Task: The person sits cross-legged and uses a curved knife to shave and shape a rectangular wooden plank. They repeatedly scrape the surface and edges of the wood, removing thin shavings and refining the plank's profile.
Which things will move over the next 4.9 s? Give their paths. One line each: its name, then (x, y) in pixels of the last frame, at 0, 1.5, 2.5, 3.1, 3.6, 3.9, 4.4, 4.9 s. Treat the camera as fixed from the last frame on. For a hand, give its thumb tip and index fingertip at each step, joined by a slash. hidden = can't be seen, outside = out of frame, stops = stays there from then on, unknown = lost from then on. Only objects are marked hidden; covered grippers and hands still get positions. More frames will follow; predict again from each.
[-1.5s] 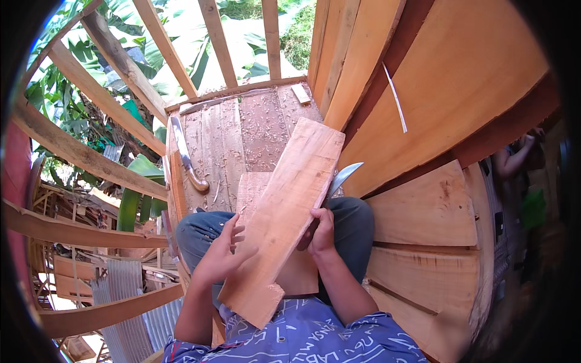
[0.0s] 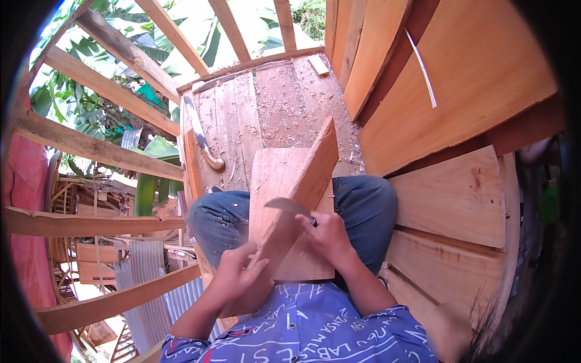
small curved knife: (298, 210) (297, 202) (291, 204) (295, 219) (338, 168) (317, 186) (307, 211) (311, 205)
right hand: (297, 217)/(311, 224) (295, 209)/(316, 212) (289, 208)/(310, 210) (292, 223)/(309, 229) (320, 172)/(331, 191) (313, 191)/(327, 208) (301, 219)/(330, 220) (303, 212)/(335, 211)

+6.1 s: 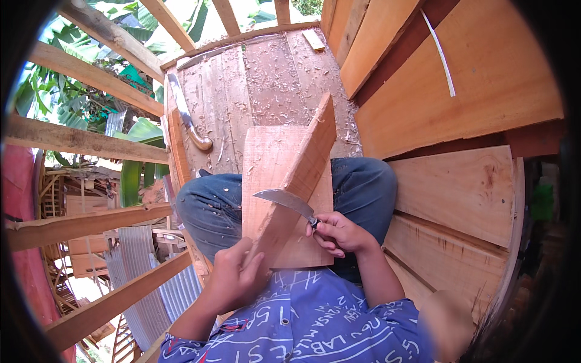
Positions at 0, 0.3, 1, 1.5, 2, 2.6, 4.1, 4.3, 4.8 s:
small curved knife: (295, 204) (301, 198) (333, 166) (301, 197) (297, 202) (300, 196) (307, 184) (292, 205) (298, 194)
right hand: (317, 223)/(310, 233) (321, 218)/(315, 227) (345, 191)/(336, 203) (321, 216)/(315, 227) (320, 215)/(316, 229) (319, 215)/(314, 227) (317, 213)/(313, 217) (314, 222)/(312, 230) (308, 219)/(309, 224)

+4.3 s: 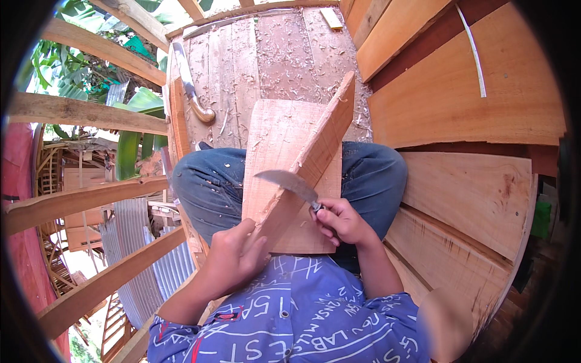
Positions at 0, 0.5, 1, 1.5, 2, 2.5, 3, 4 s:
small curved knife: (298, 187) (305, 176) (308, 174) (304, 174) (308, 177) (314, 178) (312, 176) (321, 178)
right hand: (320, 208)/(316, 216) (314, 203)/(313, 209) (323, 199)/(318, 211) (310, 202)/(309, 208) (310, 203)/(313, 206) (322, 204)/(321, 216) (319, 204)/(320, 213) (325, 199)/(331, 198)

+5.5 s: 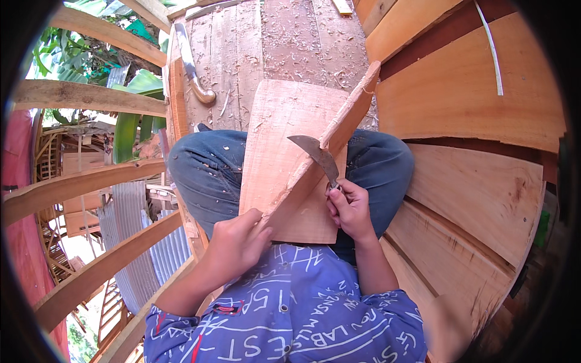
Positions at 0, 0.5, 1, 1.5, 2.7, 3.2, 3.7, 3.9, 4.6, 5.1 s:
small curved knife: (323, 159) (377, 136) (304, 183) (326, 158) (327, 157) (325, 156) (331, 157) (332, 155) (335, 153) (337, 155)
right hand: (328, 191)/(325, 193) (358, 172)/(358, 176) (317, 215)/(311, 213) (331, 192)/(327, 193) (332, 191)/(327, 195) (322, 186)/(322, 196) (326, 193)/(327, 208) (328, 186)/(328, 202) (334, 185)/(336, 205) (335, 193)/(341, 210)

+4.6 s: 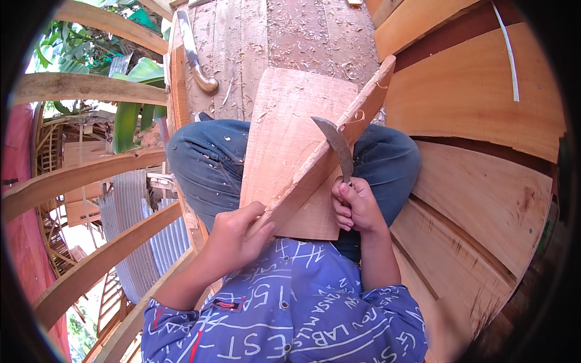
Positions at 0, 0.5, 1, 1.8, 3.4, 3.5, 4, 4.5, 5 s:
narrow notched wooden plank: (328, 152) (328, 151) (324, 153) (322, 152) (335, 157) (336, 155) (335, 149) (335, 146) (340, 146)
small curved knife: (340, 147) (342, 150) (347, 144) (333, 160) (330, 174) (359, 148) (354, 145) (352, 141) (348, 147)
left hand: (268, 225)/(262, 220) (268, 226)/(261, 221) (270, 226)/(261, 221) (268, 225)/(260, 220) (278, 231)/(282, 207) (278, 232)/(283, 207) (275, 227)/(278, 208) (273, 225)/(276, 206) (273, 224)/(273, 210)
right hand: (338, 181)/(340, 201) (339, 189)/(344, 207) (344, 174)/(347, 197) (329, 195)/(340, 214) (345, 169)/(365, 179) (351, 160)/(369, 173) (343, 162)/(363, 175) (347, 152)/(360, 170) (352, 177)/(349, 183)

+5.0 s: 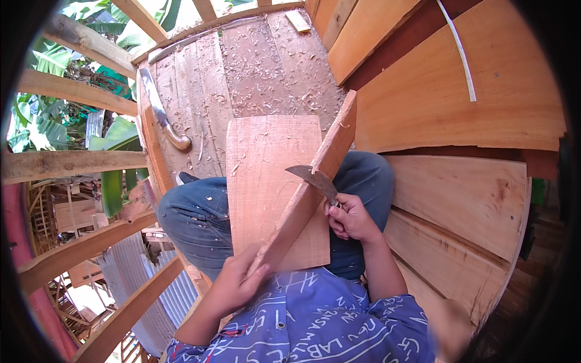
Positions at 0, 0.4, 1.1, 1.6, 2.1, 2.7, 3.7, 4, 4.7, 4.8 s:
narrow notched wooden plank: (311, 184) (312, 184) (312, 185) (315, 185) (315, 186) (317, 187) (315, 190) (314, 191) (282, 193) (282, 195)
small curved knife: (320, 182) (317, 184) (302, 210) (325, 182) (328, 182) (331, 177) (316, 188) (310, 196) (298, 205) (287, 199)
left hand: (267, 267)/(264, 254) (267, 267)/(262, 259) (267, 269)/(264, 256) (269, 269)/(267, 251) (268, 269)/(267, 253) (269, 269)/(267, 253) (269, 267)/(267, 253) (270, 267)/(268, 250) (247, 264)/(248, 247) (248, 263)/(248, 245)
right hand: (329, 210)/(328, 214) (321, 210)/(325, 215) (315, 233)/(314, 233) (325, 213)/(329, 226) (325, 202)/(335, 206) (332, 208)/(340, 224) (324, 215)/(334, 230) (330, 208)/(336, 224) (300, 216)/(316, 217) (290, 212)/(311, 214)

